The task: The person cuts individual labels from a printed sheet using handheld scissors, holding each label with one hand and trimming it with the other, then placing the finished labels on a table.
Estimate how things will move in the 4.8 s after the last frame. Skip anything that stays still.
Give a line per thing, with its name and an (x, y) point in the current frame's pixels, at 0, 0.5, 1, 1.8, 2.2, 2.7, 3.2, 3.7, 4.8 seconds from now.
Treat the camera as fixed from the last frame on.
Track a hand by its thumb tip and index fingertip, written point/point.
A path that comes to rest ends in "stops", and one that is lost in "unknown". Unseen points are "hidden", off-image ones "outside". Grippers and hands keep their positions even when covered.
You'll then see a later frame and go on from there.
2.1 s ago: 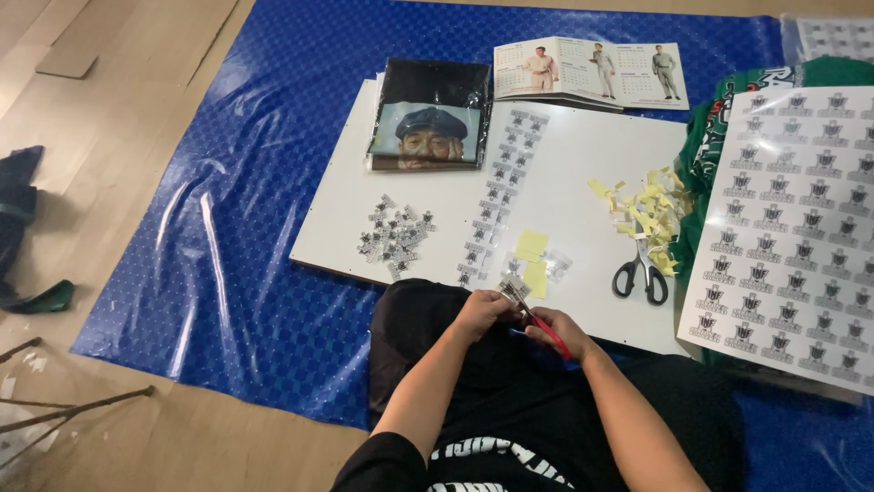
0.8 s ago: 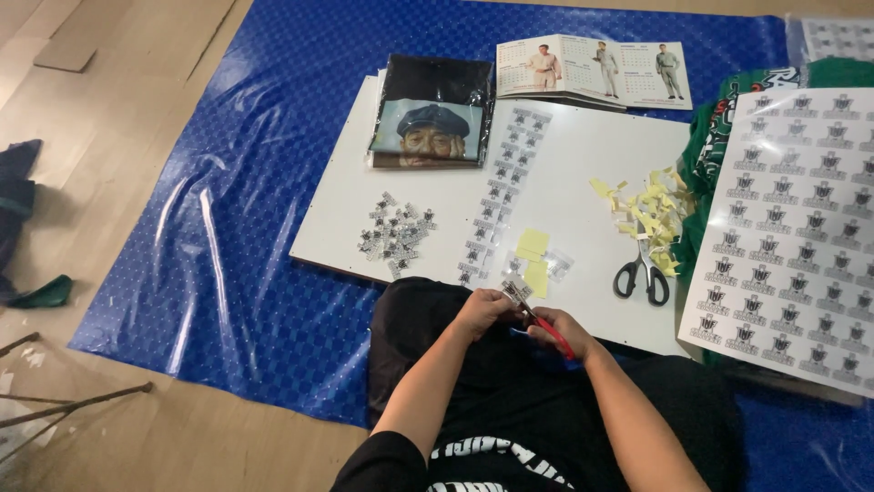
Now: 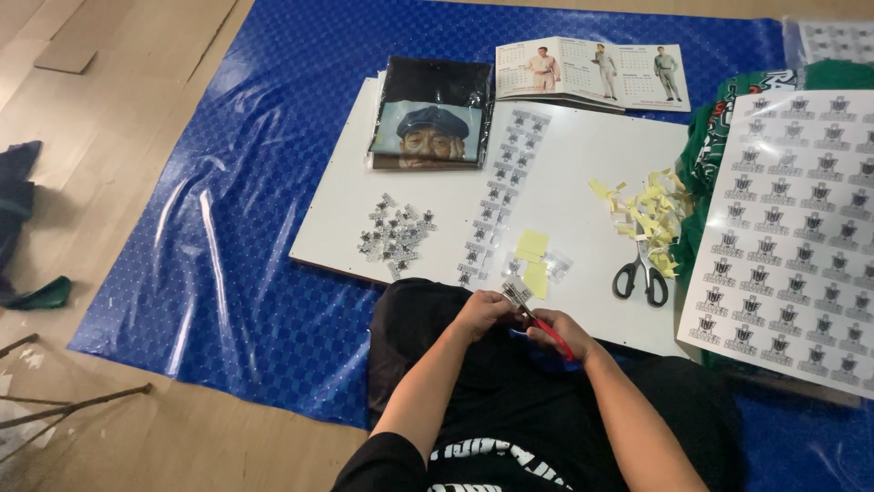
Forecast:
small printed label: (516, 291) (518, 295) (520, 301) (522, 301) (522, 305) (523, 308) (524, 309) (518, 308) (509, 304)
left hand: (517, 308)/(517, 308) (510, 294)/(507, 292) (514, 306)/(508, 306) (515, 306)/(510, 307) (519, 299)/(516, 301) (516, 302)/(510, 303) (517, 306)/(512, 306) (513, 300)/(509, 301) (509, 289)/(502, 294)

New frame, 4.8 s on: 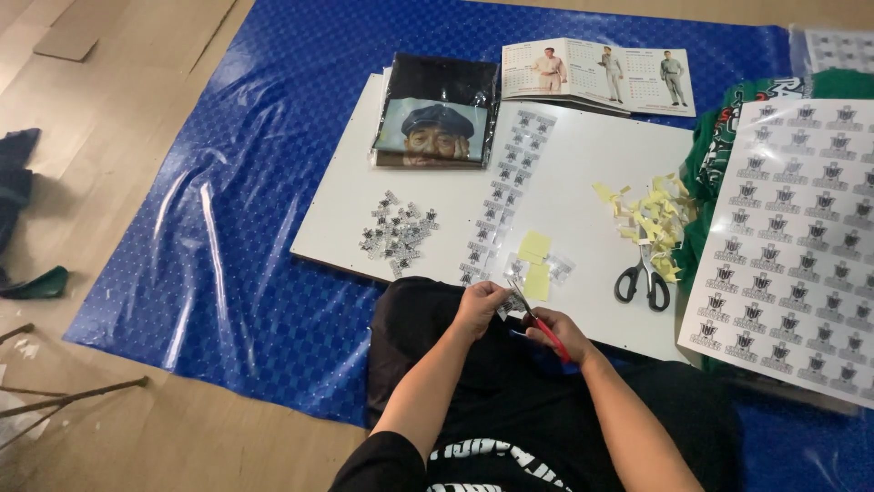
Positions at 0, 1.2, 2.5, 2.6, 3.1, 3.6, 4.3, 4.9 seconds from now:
left hand: (511, 290)/(504, 295) (525, 303)/(515, 302) (519, 304)/(515, 301) (515, 304)/(512, 302) (514, 309)/(513, 307) (520, 304)/(517, 302) (516, 306)/(517, 303) (514, 308)/(517, 306)

